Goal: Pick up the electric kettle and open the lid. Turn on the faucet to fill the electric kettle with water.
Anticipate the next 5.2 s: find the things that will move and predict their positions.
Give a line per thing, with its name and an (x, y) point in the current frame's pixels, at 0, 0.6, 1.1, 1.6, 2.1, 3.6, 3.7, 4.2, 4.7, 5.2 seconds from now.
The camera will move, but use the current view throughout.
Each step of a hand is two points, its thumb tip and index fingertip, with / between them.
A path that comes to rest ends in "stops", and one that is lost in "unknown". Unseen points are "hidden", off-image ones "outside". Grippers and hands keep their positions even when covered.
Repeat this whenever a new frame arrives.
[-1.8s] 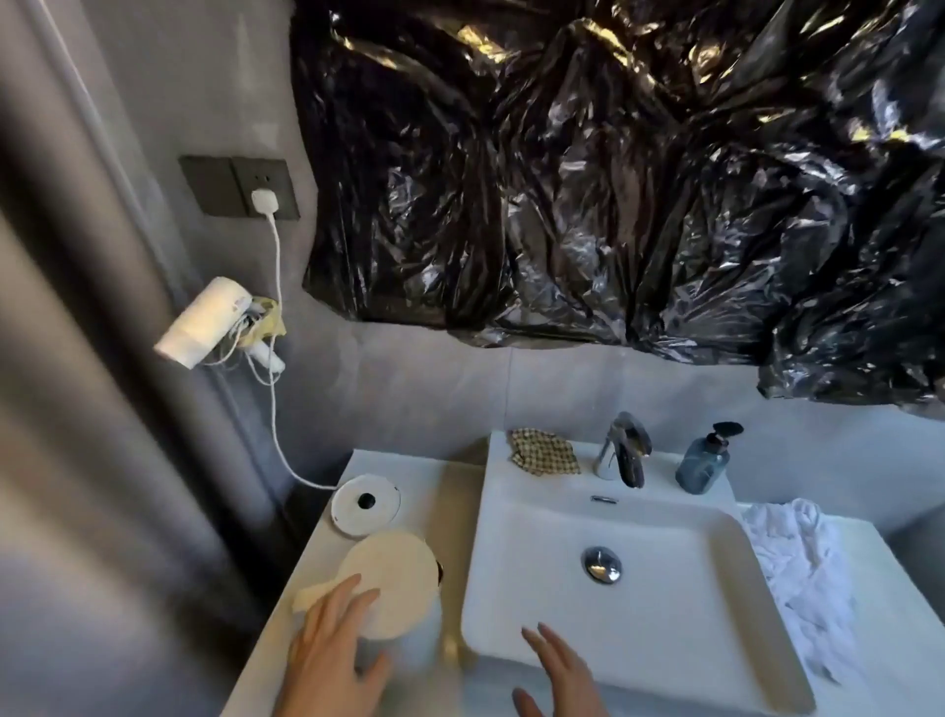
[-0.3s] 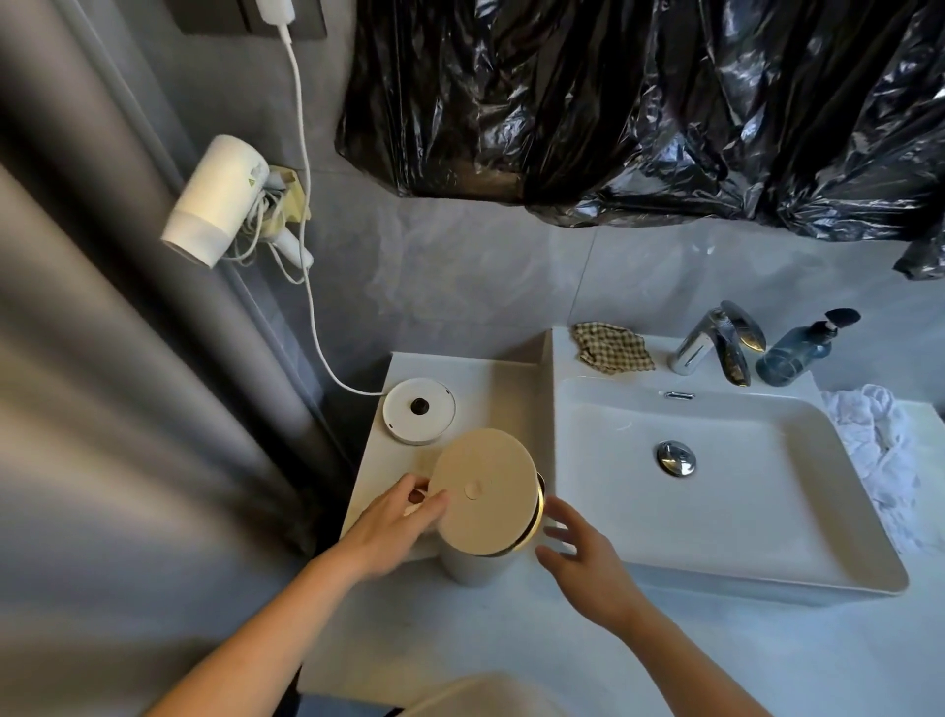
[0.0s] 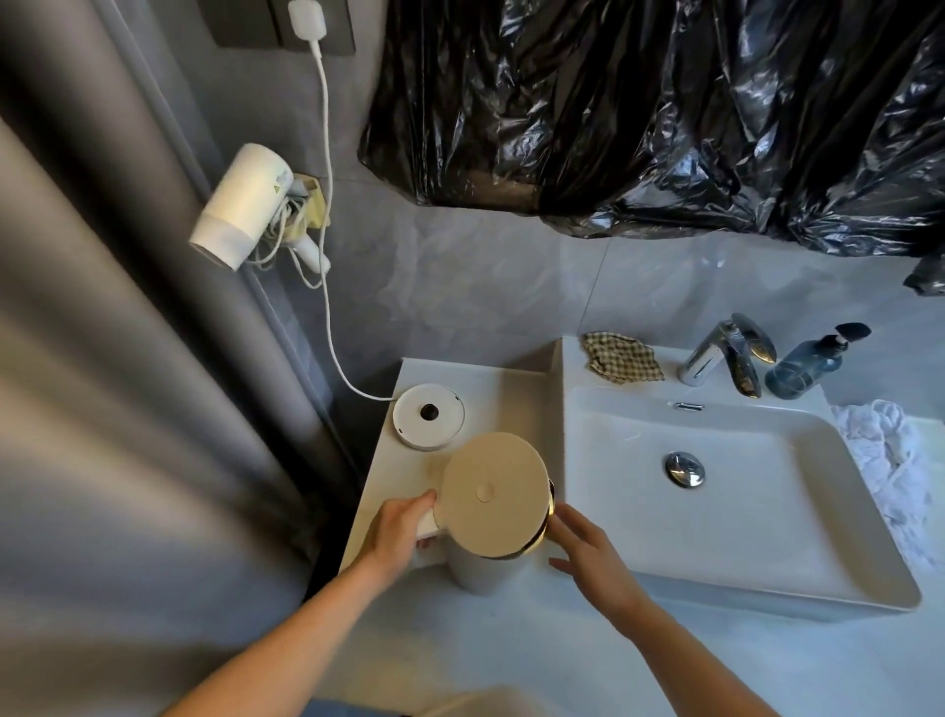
white electric kettle with beige lid: (490, 523) (564, 436) (705, 467) (730, 480) (718, 470) (698, 457) stops
left hand: (434, 492)/(436, 529) (487, 372)/(492, 422) (638, 395)/(646, 438) (657, 411)/(660, 437) (626, 394)/(645, 419) (644, 371)/(655, 384) (642, 368)/(657, 380) (639, 363)/(659, 375) stops
right hand: (543, 508)/(531, 497) (631, 428)/(626, 397) (782, 456)/(767, 436) (801, 422)/(793, 414) (745, 382)/(736, 343) (764, 351)/(760, 353) (765, 349)/(763, 353) (763, 328)/(756, 338) (769, 327)/(758, 337) (781, 327)/(771, 337)

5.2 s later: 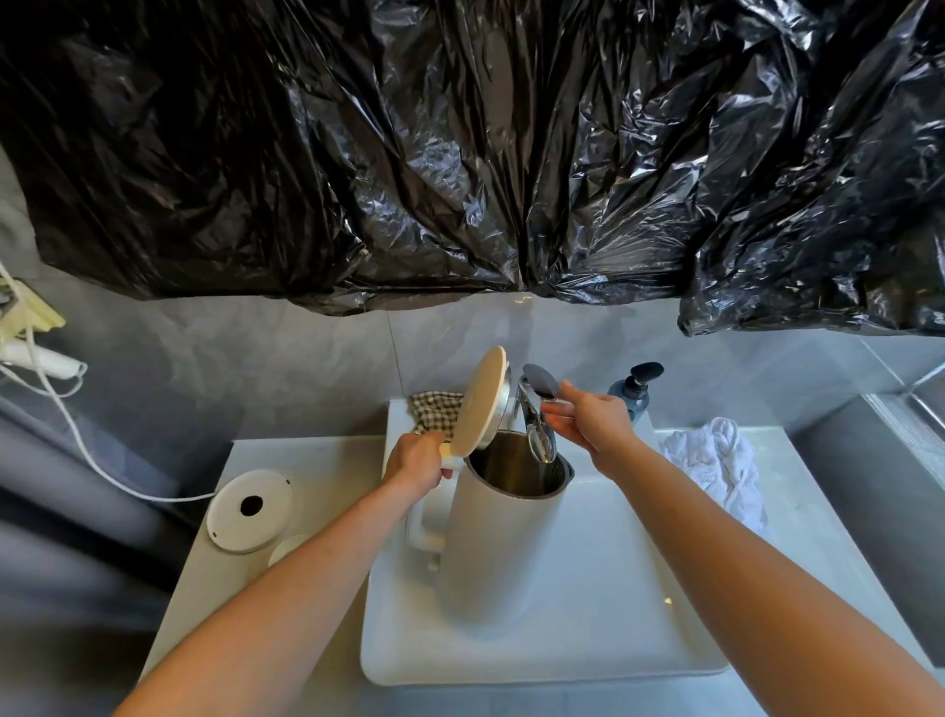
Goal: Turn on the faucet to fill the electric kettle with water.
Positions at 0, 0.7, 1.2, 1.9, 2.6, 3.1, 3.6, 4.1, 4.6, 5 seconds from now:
white electric kettle with beige lid: (498, 535) (499, 537) (506, 542) (511, 545) (544, 549) (547, 553) (549, 558) stops
left hand: (434, 435)/(450, 450) (436, 443)/(449, 457) (437, 444)/(452, 461) (439, 453)/(456, 472) (451, 485)/(468, 491) unknown
right hand: (561, 385)/(556, 396) (590, 499)/(581, 490) (612, 639)/(607, 615) (606, 637)/(601, 619) (597, 635)/(598, 612) (641, 630)/(640, 592) (640, 628)/(628, 602) stops

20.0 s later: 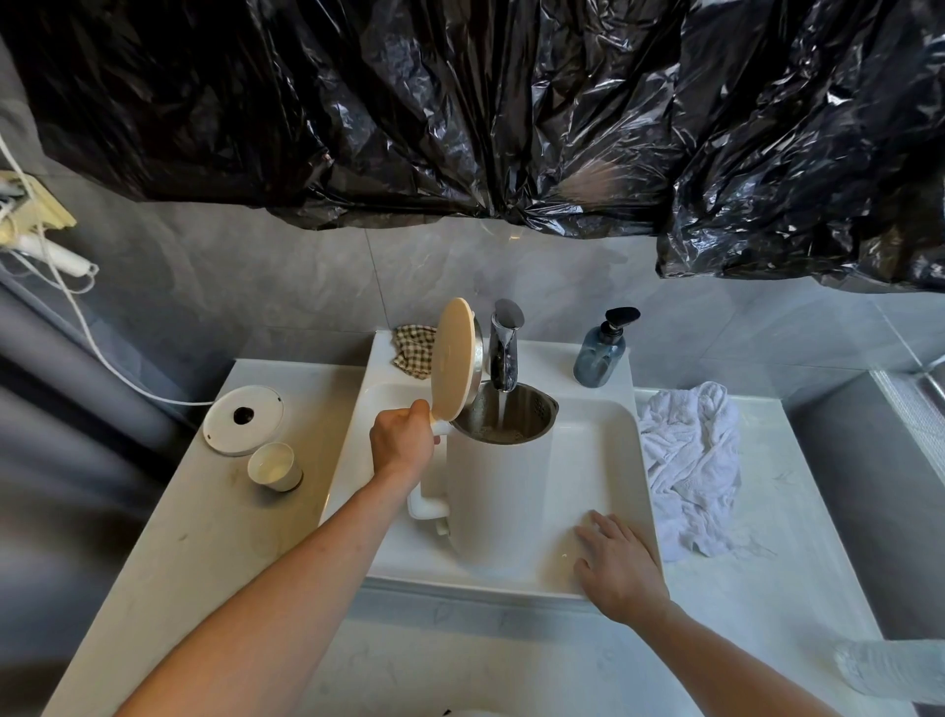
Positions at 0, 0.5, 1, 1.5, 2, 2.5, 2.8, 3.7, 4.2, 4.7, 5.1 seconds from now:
right hand: (584, 563)/(577, 544) (583, 561)/(579, 544) (565, 400)/(557, 394) (550, 396)/(538, 384) (536, 323)/(529, 296) (514, 316)/(511, 305) stops

